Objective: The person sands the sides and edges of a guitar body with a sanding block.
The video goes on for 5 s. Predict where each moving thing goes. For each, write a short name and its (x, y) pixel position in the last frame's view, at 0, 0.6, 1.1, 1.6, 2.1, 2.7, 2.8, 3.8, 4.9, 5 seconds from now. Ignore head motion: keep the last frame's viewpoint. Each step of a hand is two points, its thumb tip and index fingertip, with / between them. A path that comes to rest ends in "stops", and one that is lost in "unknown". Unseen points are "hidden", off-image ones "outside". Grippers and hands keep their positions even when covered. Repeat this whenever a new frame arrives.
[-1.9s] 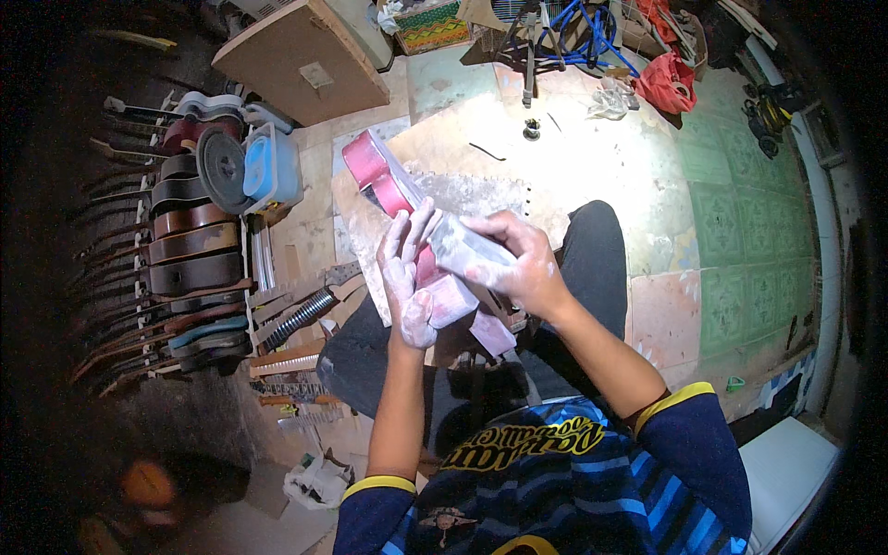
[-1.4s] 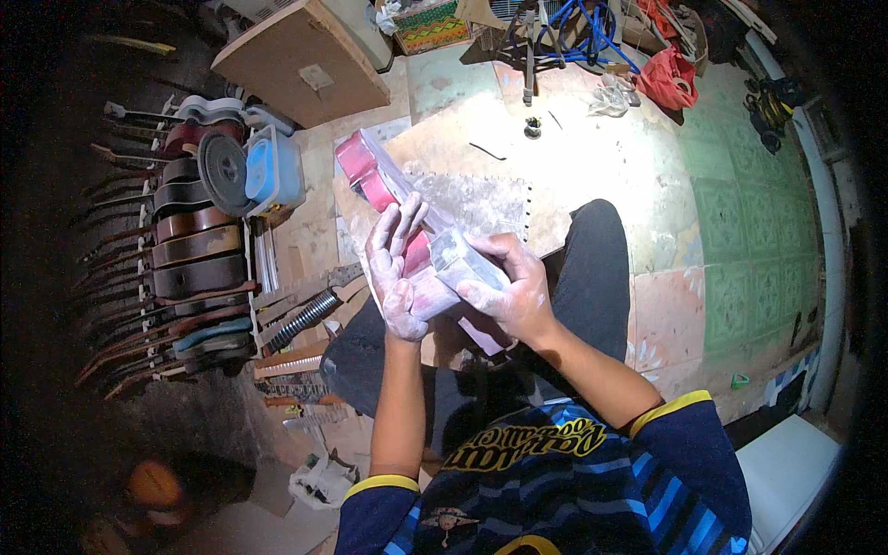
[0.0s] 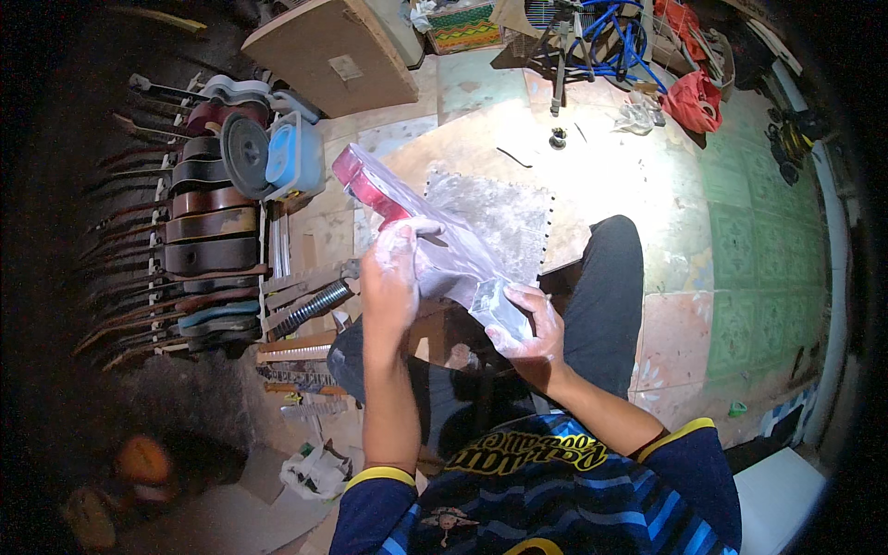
pink guitar body: (423, 243) (418, 247) (426, 239) (436, 233) (446, 241) (465, 261) (465, 266) (464, 260) (462, 267) (461, 268)
gray sanding block: (499, 311) (516, 277) (505, 265) (528, 265) (518, 273) (520, 272) (524, 286) (520, 222) (522, 256) (514, 279)
left hand: (411, 232)/(432, 226) (459, 280)/(426, 233) (486, 288)/(461, 237) (504, 302)/(473, 240) (518, 321)/(478, 246) (518, 329)/(443, 226) (517, 332)/(435, 227) (476, 287)/(432, 244) (478, 288)/(438, 243) (477, 297)/(441, 251)
right hand: (485, 330)/(507, 292) (499, 294)/(518, 261) (486, 292)/(507, 239) (506, 295)/(526, 241) (517, 301)/(520, 241) (527, 303)/(503, 249) (530, 314)/(506, 256) (510, 240)/(528, 208) (503, 279)/(509, 232) (501, 304)/(511, 254)

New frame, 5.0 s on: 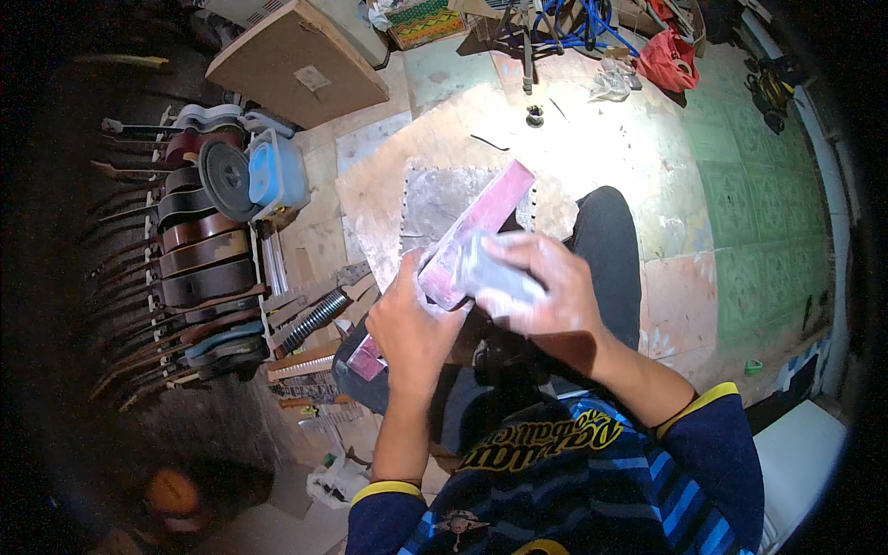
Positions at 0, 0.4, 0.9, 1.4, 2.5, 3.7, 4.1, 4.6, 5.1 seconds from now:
pink guitar body: (444, 266) (447, 271) (419, 246) (398, 232) (415, 241) (427, 205) (431, 204) (429, 196) (415, 217)
gray sanding block: (497, 272) (494, 275) (521, 250) (443, 205) (393, 152) (381, 104) (403, 99) (459, 95) (509, 241)
left hand: (465, 293)/(421, 252) (467, 306)/(427, 259) (426, 271)/(406, 250) (403, 268)/(343, 195) (419, 210)/(366, 120) (433, 187)/(380, 82) (434, 194)/(394, 89) (430, 205)/(403, 107) (402, 181)/(370, 147)
right hand: (487, 299)/(490, 246) (490, 296)/(497, 241) (515, 260)/(519, 224) (427, 231)/(439, 183) (424, 191)/(426, 141) (460, 133)/(467, 87) (451, 122)/(465, 86) (485, 116)/(491, 83) (501, 231)/(506, 225)

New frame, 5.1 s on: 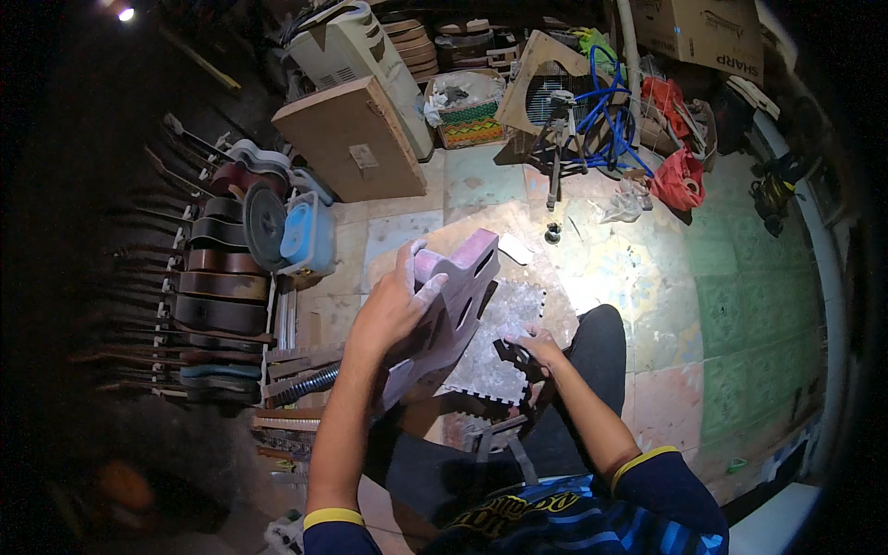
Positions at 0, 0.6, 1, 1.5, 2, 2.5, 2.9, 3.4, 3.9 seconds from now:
pink guitar body: (444, 312) (445, 319) (443, 327) (460, 302) (451, 308) (458, 298) (469, 297) (468, 321) (467, 335)
gray piece of sandpaper: hidden hidden hidden hidden hidden (565, 319) (478, 325) (459, 335) (479, 369)
left hand: (440, 280)/(418, 245) (438, 281)/(422, 251) (429, 264)/(397, 262) (398, 265)/(388, 243) (415, 307)/(393, 264) (465, 305)/(426, 283) (469, 329)/(433, 301) (468, 365)/(434, 337) (466, 371)/(427, 348)
right hand: (508, 335)/(513, 330) (510, 346)/(519, 328) (509, 346)/(518, 325) (520, 341)/(518, 328) (536, 323)/(533, 323) (555, 335)/(553, 312) (495, 334)/(466, 302) (489, 374)/(453, 331) (519, 395)/(475, 369)

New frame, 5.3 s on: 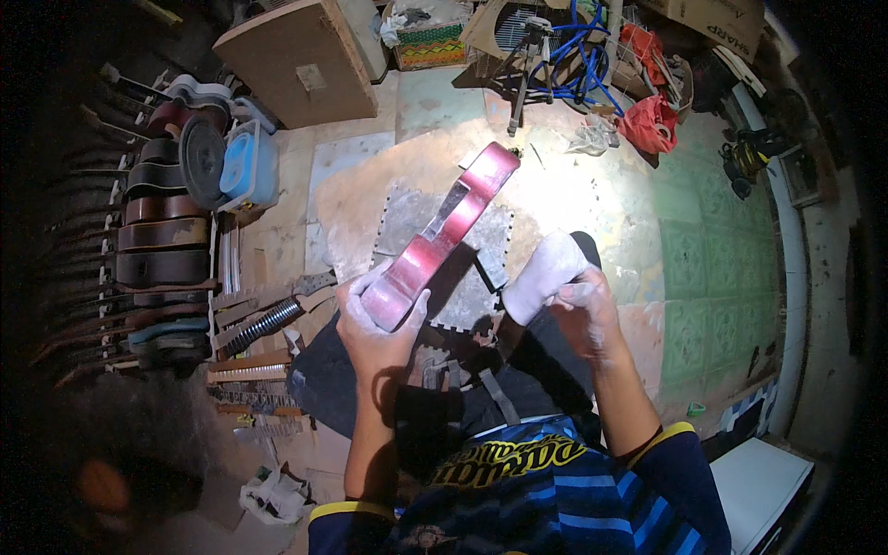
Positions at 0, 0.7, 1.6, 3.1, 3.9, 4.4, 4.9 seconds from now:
pink guitar body: (437, 243) (456, 247) (450, 264) (438, 264) (413, 259) (431, 259) (434, 263)
gray piece of sandpaper: (542, 276) (555, 259) (416, 304) (390, 304) (398, 314) (404, 286) (406, 291)
left hand: (424, 292)/(372, 274) (443, 299)/(391, 277) (432, 326)/(386, 284) (418, 323)/(362, 274) (411, 326)/(349, 272) (430, 323)/(353, 265) (449, 332)/(371, 278)
right hand: (559, 296)/(539, 263) (581, 260)/(532, 232) (445, 358)/(417, 304) (425, 349)/(391, 308) (435, 348)/(407, 311) (434, 339)/(401, 294) (435, 347)/(404, 295)

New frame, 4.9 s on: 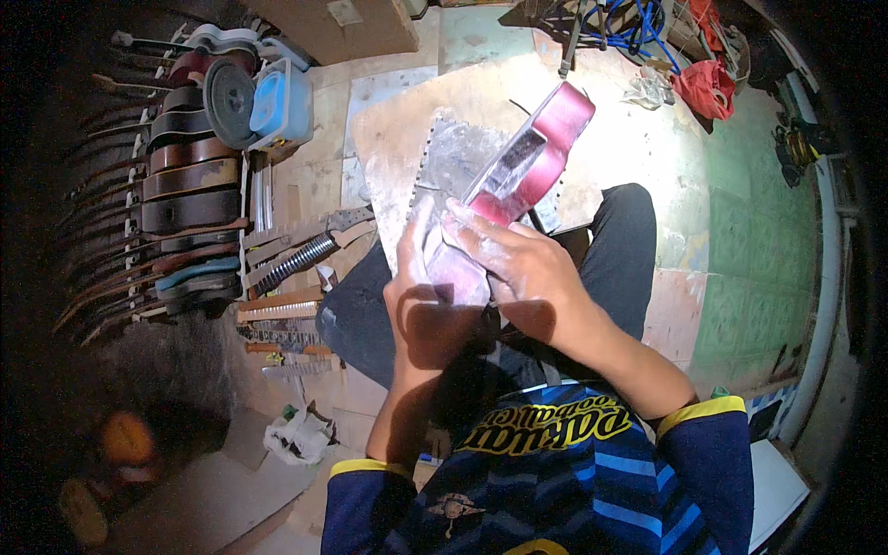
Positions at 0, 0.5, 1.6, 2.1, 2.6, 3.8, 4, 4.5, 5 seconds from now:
gray piece of sandpaper: (455, 226) (535, 215) (504, 198) (499, 196) (492, 213) (484, 243) (507, 281) (510, 272) (504, 247)
left hand: (501, 277)/(415, 211) (483, 259)/(418, 194) (513, 258)/(473, 217) (507, 261)/(466, 223) (511, 273)/(463, 228) (506, 275)/(468, 240) (507, 274)/(470, 238) (518, 279)/(483, 240) (513, 276)/(476, 234)
right hand: (484, 292)/(453, 231) (571, 265)/(543, 212) (548, 245)/(500, 199) (546, 239)/(494, 198) (540, 260)/(488, 218) (534, 297)/(488, 261) (539, 314)/(496, 274) (548, 311)/(502, 260) (546, 312)/(502, 256)

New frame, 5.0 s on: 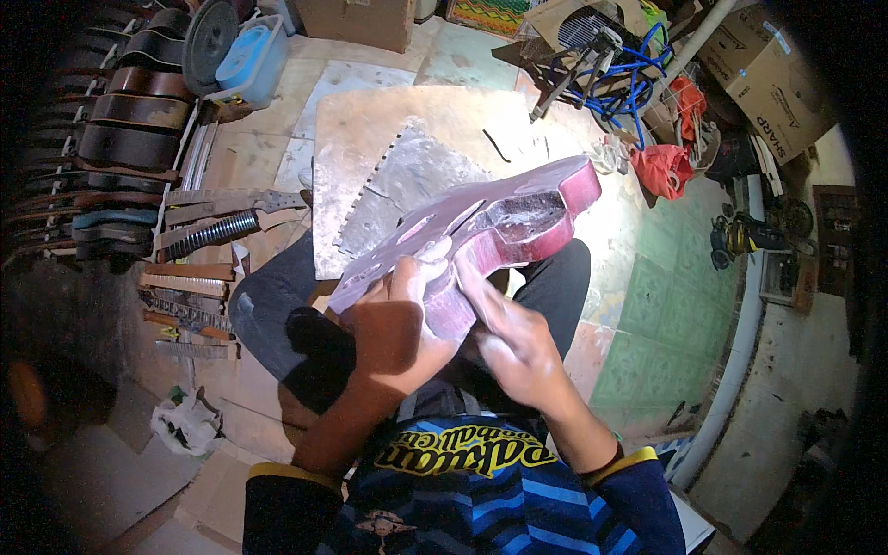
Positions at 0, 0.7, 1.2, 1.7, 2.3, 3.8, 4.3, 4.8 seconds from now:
pink guitar body: (465, 233) (461, 234) (461, 225) (459, 252) (460, 261) (472, 256) stops
gray piece of sandpaper: (463, 275) (448, 269) (521, 234) (492, 256) (485, 289) (490, 289) (497, 294) (490, 280)
left hand: (461, 304)/(435, 254) (444, 310)/(415, 267) (460, 299)/(422, 255) (482, 328)/(448, 273) (492, 335)/(466, 280) (482, 335)/(455, 282) (487, 341)/(467, 283) (489, 330)/(460, 268)
right hand: (490, 346)/(462, 284) (475, 336)/(445, 278) (545, 299)/(515, 238) (541, 327)/(494, 283) (548, 345)/(495, 304) (518, 346)/(487, 293) (530, 352)/(488, 297) (521, 340)/(488, 294)

